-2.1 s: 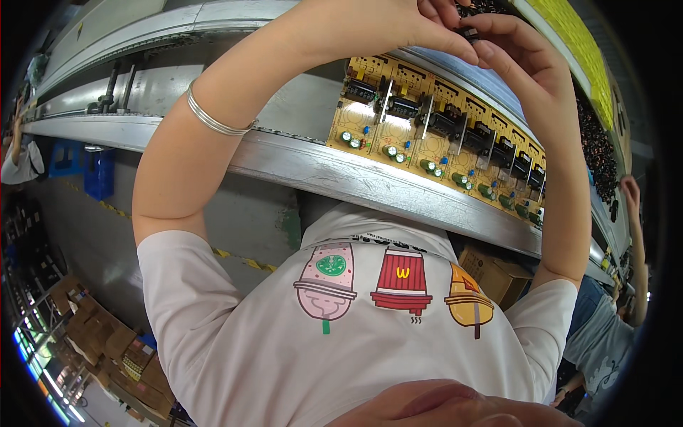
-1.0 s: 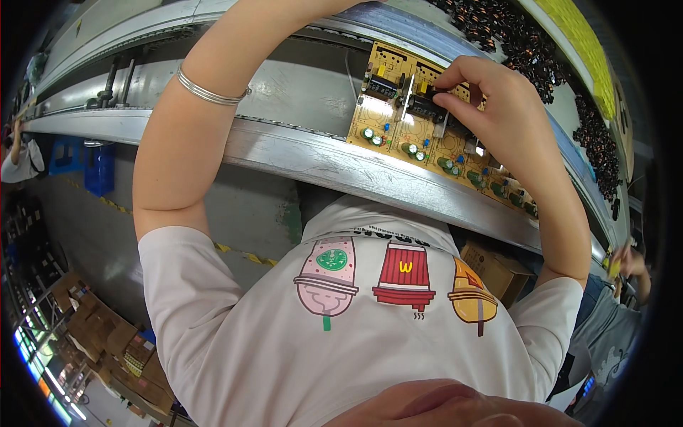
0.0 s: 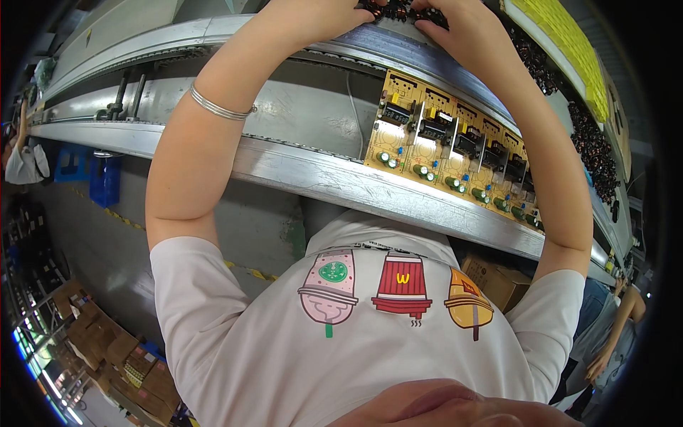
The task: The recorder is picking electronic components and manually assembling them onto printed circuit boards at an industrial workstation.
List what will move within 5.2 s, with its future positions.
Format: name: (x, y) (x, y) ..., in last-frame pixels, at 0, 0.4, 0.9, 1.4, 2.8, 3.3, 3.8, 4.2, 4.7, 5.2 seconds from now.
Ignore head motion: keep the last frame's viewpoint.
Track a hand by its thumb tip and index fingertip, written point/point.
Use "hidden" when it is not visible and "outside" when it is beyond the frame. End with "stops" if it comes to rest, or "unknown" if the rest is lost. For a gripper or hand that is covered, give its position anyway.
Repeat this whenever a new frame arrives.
small black choke coil: (418, 15) (426, 35) (419, 100) (418, 103) (412, 113) hidden hidden hidden hidden hidden
right hand: (426, 23)/(418, 3) (439, 45)/(434, 35) (432, 104)/(430, 93) (425, 102)/(427, 91) (424, 114)/(426, 104) (571, 227)/(582, 223) (562, 229)/(562, 223) (558, 225)/(558, 220) (557, 227)/(559, 220) (558, 220)/(564, 217)

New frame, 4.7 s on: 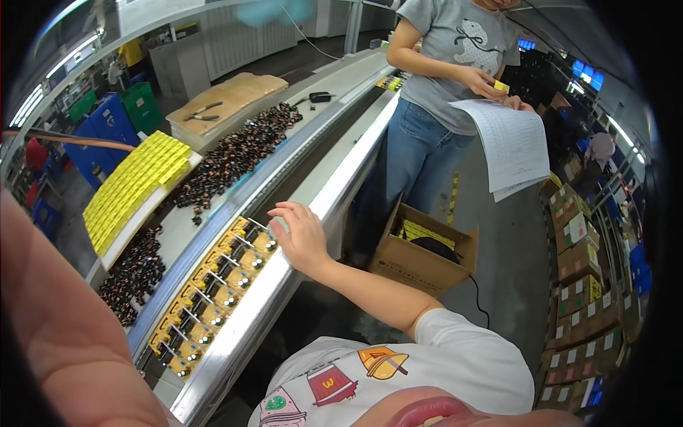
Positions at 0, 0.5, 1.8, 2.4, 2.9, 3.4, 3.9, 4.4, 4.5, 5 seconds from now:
yellow circuit board panel: (211, 296) (211, 296) (211, 296) (211, 296) (211, 296) (222, 292) (201, 307) (206, 298) stops
left hand: (178, 337)/(65, 165) (242, 219)/(171, 68) (139, 243)/(79, 142) (141, 249)/(71, 146) (162, 214)/(142, 180) (156, 221)/(144, 201) (169, 199)/(157, 178) (185, 177)/(181, 169) (186, 177)/(182, 169) (190, 170)/(185, 168)
right hand: (270, 222)/(272, 213) (272, 215)/(275, 202) (277, 211)/(282, 203) (277, 211)/(284, 208) (285, 229)/(291, 223) (283, 237)/(288, 234) (260, 263)/(264, 255) (253, 272)/(261, 264) (251, 273)/(258, 267) (241, 218)/(245, 212)

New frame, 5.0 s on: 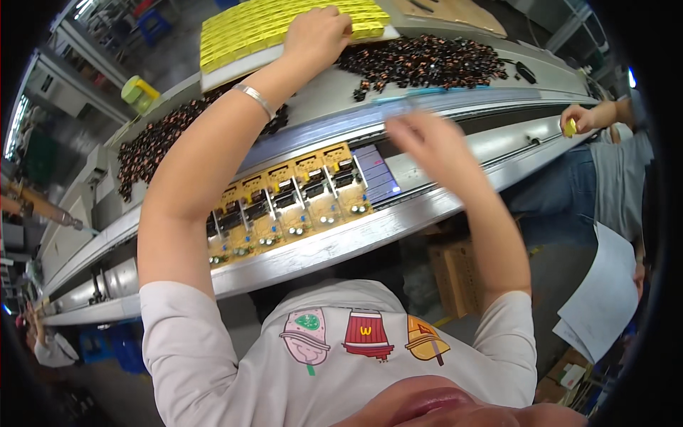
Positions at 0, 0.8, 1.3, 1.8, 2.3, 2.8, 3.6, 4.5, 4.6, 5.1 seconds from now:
yellow transformer: (347, 32) (293, 186) (322, 201) (337, 194) (345, 194) (348, 193) (344, 196) (291, 215) stops
yellow transformer: hidden hidden (366, 180) (370, 185) (374, 184) (379, 183) (373, 186) (324, 201) (324, 199) (339, 200)
left hand: (346, 37)/(340, 31) (300, 204)/(294, 174) (321, 215)/(313, 190) (338, 201)/(333, 185) (346, 199)/(337, 187) (349, 195)/(338, 185) (346, 205)/(343, 191) (287, 226)/(287, 212) (288, 226)/(289, 210) (264, 268)/(258, 246)
right hand: (390, 131)/(394, 127) (387, 45)/(394, 45) (377, 190)/(368, 169) (380, 189)/(368, 170) (386, 185)/(374, 169) (389, 185)/(377, 170) (382, 188)/(372, 175) (333, 205)/(320, 189) (336, 204)/(323, 188) (314, 219)/(308, 199)

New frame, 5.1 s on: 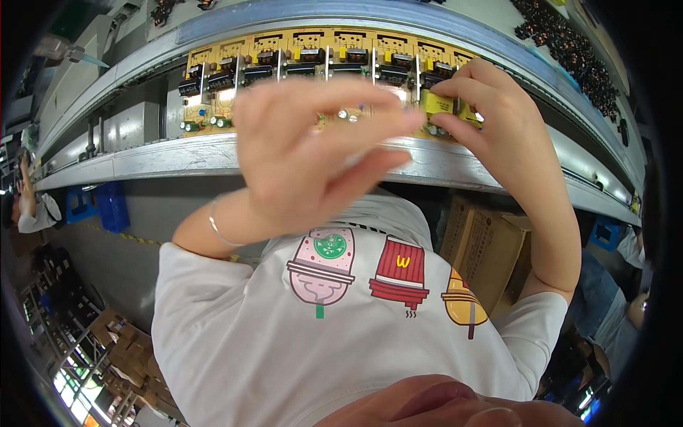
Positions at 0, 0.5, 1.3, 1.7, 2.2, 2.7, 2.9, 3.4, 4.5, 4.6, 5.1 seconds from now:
yellow transformer: (437, 104) (439, 103) (491, 114) stops
yellow transformer: hidden hidden hidden (450, 34) (410, 97) (415, 100) (417, 99) (427, 102) (444, 105) stops
yellow transformer: hidden hidden hidden hidden (367, 82) (367, 89) (374, 91) (388, 94) (411, 96) stops
left hand: (380, 149)/(402, 121) (411, 214)/(430, 207) outside outside (350, 105)/(365, 66) (360, 107)/(358, 80) (365, 107)/(365, 82) (376, 108)/(379, 84) (393, 103)/(394, 89) (401, 95)/(399, 80) outside
right hand: (440, 117)/(444, 93) (455, 117)/(448, 89) unknown

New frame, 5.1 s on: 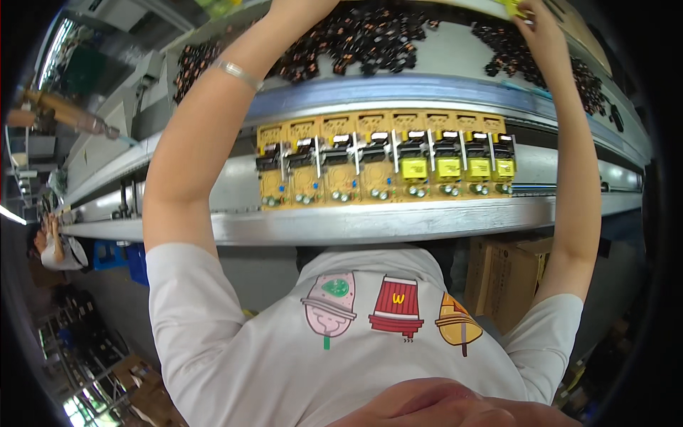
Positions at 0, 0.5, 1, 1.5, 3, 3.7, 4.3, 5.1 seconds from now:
yellow transformer: (515, 9) (480, 30) (397, 166) (403, 169) (421, 184) (447, 186) (443, 172) (440, 170)
yellow transformer: hidden hidden (360, 166) (369, 167) (412, 173) stops
left hand: outside outside (352, 184)/(353, 157) (361, 182)/(360, 163) (393, 198)/(414, 156) (430, 176)/(445, 162) (394, 189)/(407, 176) (401, 121)/(424, 104)
right hand: (524, 22)/outside (480, 45)/(476, 21) (413, 180)/(407, 154) (411, 178)/(407, 159) (448, 190)/(439, 165) (474, 177)/(472, 148) (450, 180)/(452, 159) (491, 108)/(487, 84)

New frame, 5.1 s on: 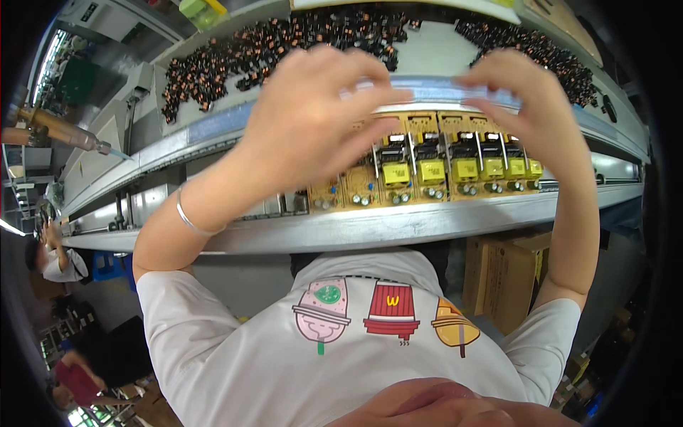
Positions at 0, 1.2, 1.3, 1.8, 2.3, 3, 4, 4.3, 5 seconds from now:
yellow transformer: hidden (341, 135) (334, 167) (347, 171) (356, 173) (374, 175) (365, 168) (365, 168) (376, 172)
yellow transformer: hidden hidden (405, 65) (389, 169) (397, 169) (413, 171) (405, 167) (403, 165) (412, 170)
left hand: (378, 121)/(400, 101) (325, 144)/(330, 110) (331, 182)/(333, 155) (337, 184)/(340, 162) (350, 185)/(350, 169) (366, 186)/(366, 168) (351, 181)/(359, 160) (349, 181)/(357, 159) (337, 159)/(355, 125)
right hand: (473, 100)/(468, 75) (436, 13)/(451, 10) (420, 77)/(422, 58) (398, 178)/(397, 153) (408, 176)/(403, 153) (425, 179)/(418, 157) unknown

